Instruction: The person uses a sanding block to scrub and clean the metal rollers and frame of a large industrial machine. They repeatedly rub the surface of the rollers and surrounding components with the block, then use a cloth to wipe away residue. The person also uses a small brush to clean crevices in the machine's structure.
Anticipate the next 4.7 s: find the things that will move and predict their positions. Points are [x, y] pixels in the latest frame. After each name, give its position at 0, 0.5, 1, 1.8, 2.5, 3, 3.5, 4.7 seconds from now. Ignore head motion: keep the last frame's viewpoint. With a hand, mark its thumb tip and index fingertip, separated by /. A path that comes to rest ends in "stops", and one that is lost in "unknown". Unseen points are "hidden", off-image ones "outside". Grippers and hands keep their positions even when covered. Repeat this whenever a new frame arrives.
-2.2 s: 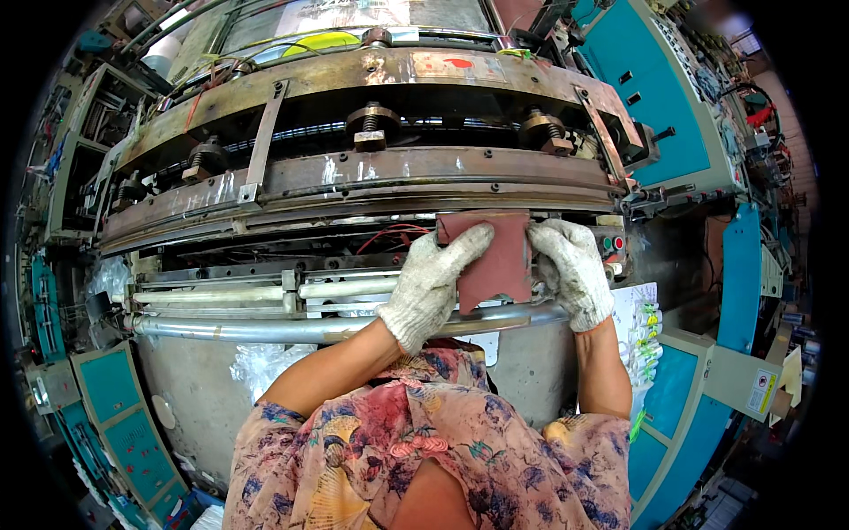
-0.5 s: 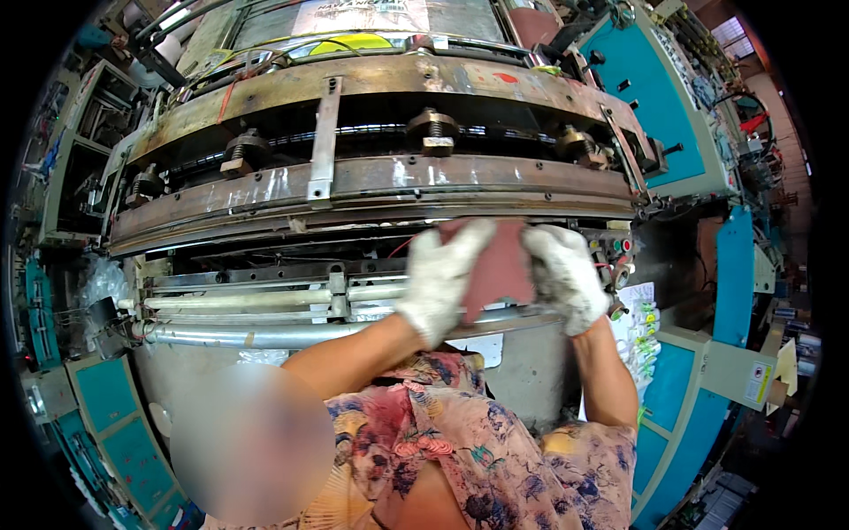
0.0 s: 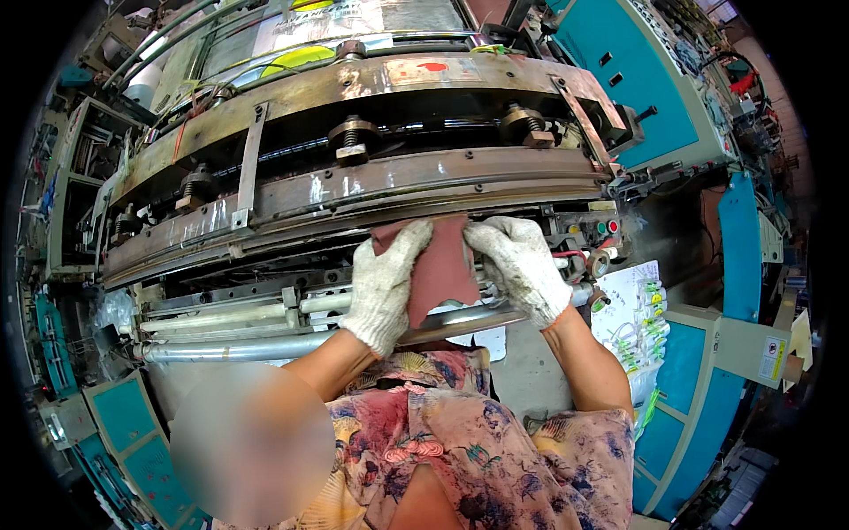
reddish-brown sandpaper sheet: [436, 268] [493, 260] [376, 279] [177, 307] [206, 305] [160, 311] [248, 298] [373, 352]
left hand: [437, 222]/[446, 222] [481, 219]/[484, 220] [353, 235]/[367, 230] [163, 281]/[176, 273] [180, 277]/[199, 272] [147, 283]/[160, 272] [231, 260]/[246, 255] [363, 349]/[376, 328]
right hand: [483, 232]/[482, 253] [521, 226]/[518, 244] [405, 236]/[411, 260] [187, 283]/[197, 300] [214, 276]/[225, 289] [164, 290]/[175, 307] [269, 261]/[274, 284] [419, 327]/[423, 335]

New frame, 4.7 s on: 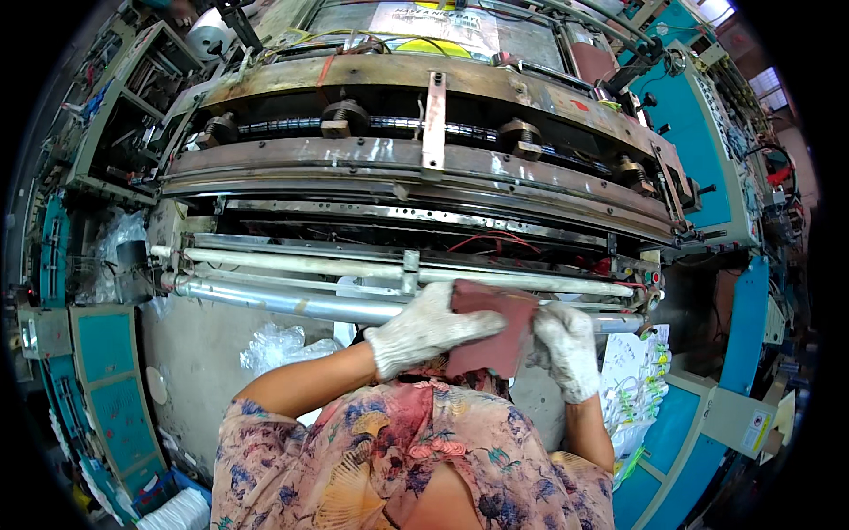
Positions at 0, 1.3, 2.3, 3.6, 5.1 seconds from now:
reddish-brown sandpaper sheet: [491, 331] [409, 334] [710, 250] hidden hidden
flat metal scraper blade: hidden [501, 300] [731, 270] hidden hidden
left hand: [503, 322]/[500, 309] [412, 319]/[413, 307] [585, 313]/[591, 307] [650, 297]/[664, 278] [672, 242]/[663, 253]
right hand: [536, 315]/[531, 326] [445, 328]/[465, 321] [717, 263]/[718, 269] [642, 155]/[639, 151] [638, 95]/[635, 93]

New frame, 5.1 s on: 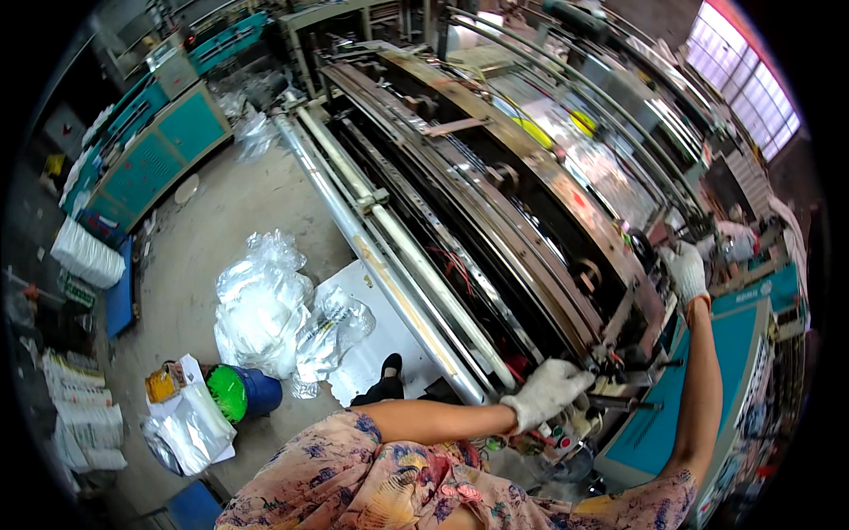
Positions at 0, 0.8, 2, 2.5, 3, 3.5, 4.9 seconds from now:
left hand: [592, 375]/[580, 390] [588, 377]/[574, 394] [578, 382]/[575, 396] [582, 383]/[572, 402] [571, 383]/[560, 400] [573, 380]/[572, 393] [577, 380]/[577, 395]
right hand: [661, 252]/[662, 254] [643, 276]/[638, 274] [636, 266]/[631, 263] [632, 271]/[628, 269] [636, 256]/[637, 259] [632, 271]/[629, 258] [635, 271]/[630, 265]

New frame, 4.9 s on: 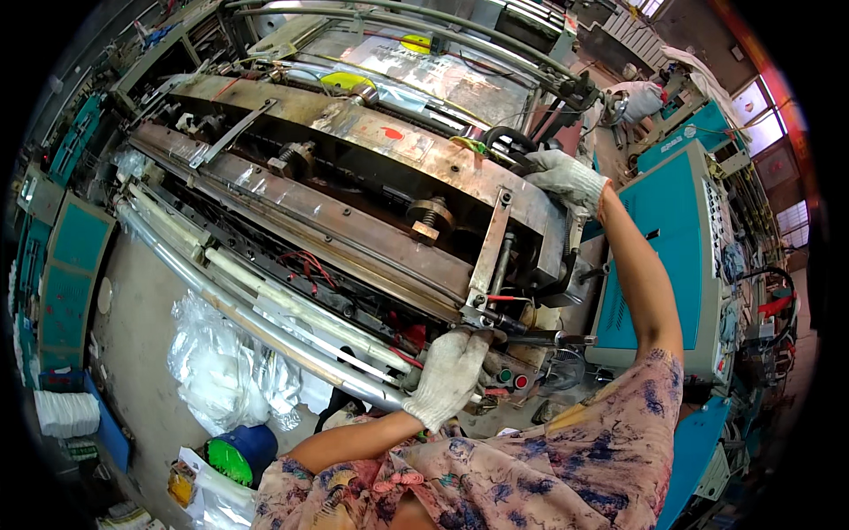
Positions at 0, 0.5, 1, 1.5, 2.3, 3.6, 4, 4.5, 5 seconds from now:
flat metal scraper blade: hidden hidden hidden hidden hidden hidden hidden [554, 32] [174, 25]
left hand: [484, 336]/[496, 348] [488, 334]/[493, 355] [489, 332]/[495, 354] [503, 333]/[506, 347] [503, 325]/[508, 341] [504, 341]/[500, 353] [434, 401]/[444, 395] [130, 199]/[140, 196] [127, 137]/[133, 152]
right hand: [520, 176]/[514, 170] [517, 175]/[508, 170] [523, 176]/[511, 168] [533, 173]/[523, 167] [536, 168]/[525, 165] [527, 175]/[516, 162] [575, 155]/[562, 146] [539, 49]/[528, 34] [170, 50]/[184, 36]

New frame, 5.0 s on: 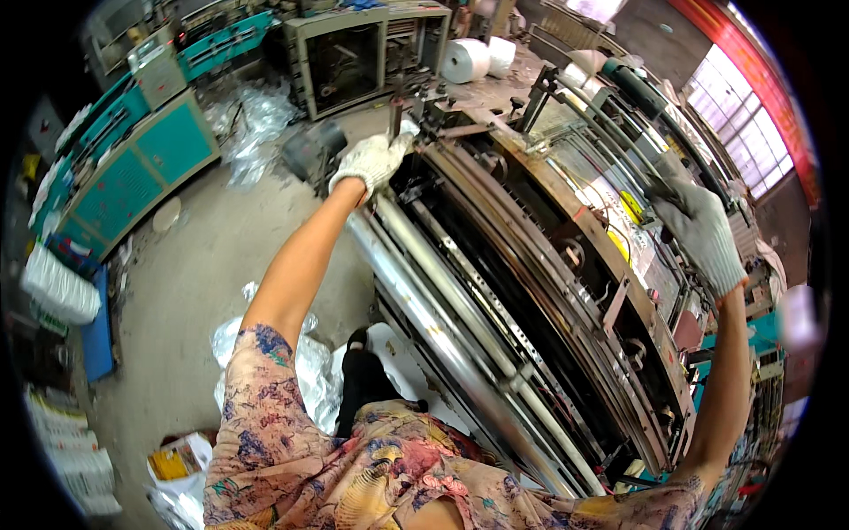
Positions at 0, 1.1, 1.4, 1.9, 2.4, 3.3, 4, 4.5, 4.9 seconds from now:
flat metal scraper blade: [670, 175] hidden hidden hidden hidden hidden hidden hidden [561, 166]
left hand: [406, 136]/[383, 151] [423, 160]/[422, 169] [422, 157]/[421, 167] [423, 154]/[422, 166] [429, 160]/[425, 171] [432, 159]/[421, 172] [433, 156]/[424, 172] [415, 143]/[404, 160] [424, 163]/[427, 153]
right hand: [660, 203]/[661, 190] [511, 144]/[516, 155] [515, 139]/[517, 147] [516, 136]/[517, 146] [525, 148]/[519, 144] [522, 141]/[523, 141] [529, 140]/[531, 144] [550, 87]/[543, 92] [545, 164]/[533, 174]

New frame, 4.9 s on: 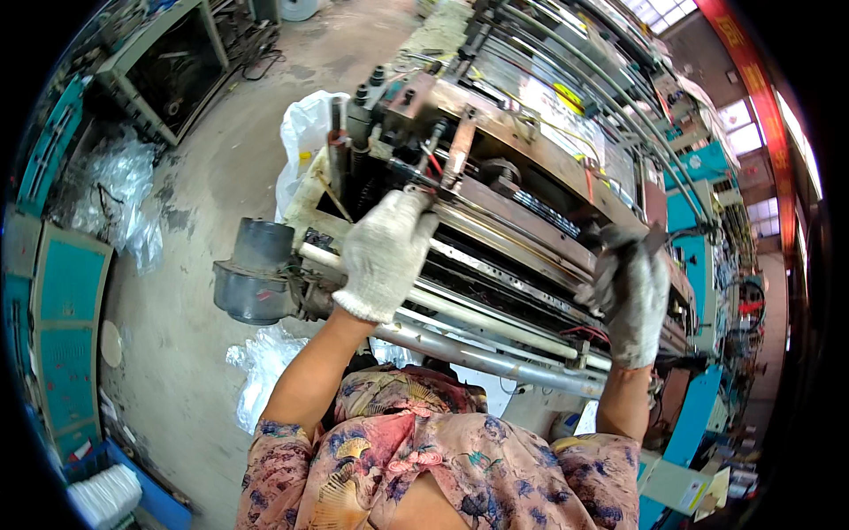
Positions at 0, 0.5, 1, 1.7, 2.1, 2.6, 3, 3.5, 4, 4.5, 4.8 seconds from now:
flat metal scraper blade: [650, 246] [564, 339] hidden hidden hidden [683, 353] hidden hidden hidden [677, 361] [676, 357]
thin white plastic strip: hidden [534, 330] [613, 397] [655, 401] [637, 437] hidden hidden hidden [646, 406] [642, 374] [636, 372]
left hand: [429, 219]/[425, 202] [517, 415]/[520, 409] [624, 336]/[618, 334] [613, 424]/[621, 402] [613, 401]/[619, 388] [613, 397]/[611, 389] [613, 397]/[612, 393] [621, 397]/[618, 393] [630, 384]/[625, 380] [625, 389]/[620, 386] [623, 389]/[618, 385]
right hand: [637, 248]/[607, 236] [552, 346]/[530, 339] [615, 450]/[606, 447] [653, 441]/[647, 444] [668, 438]/[663, 436] [679, 356]/[677, 351] [681, 356]/[681, 351] [678, 351]/[677, 345] [648, 419]/[647, 412] [671, 355]/[671, 353] [670, 349]/[668, 347]

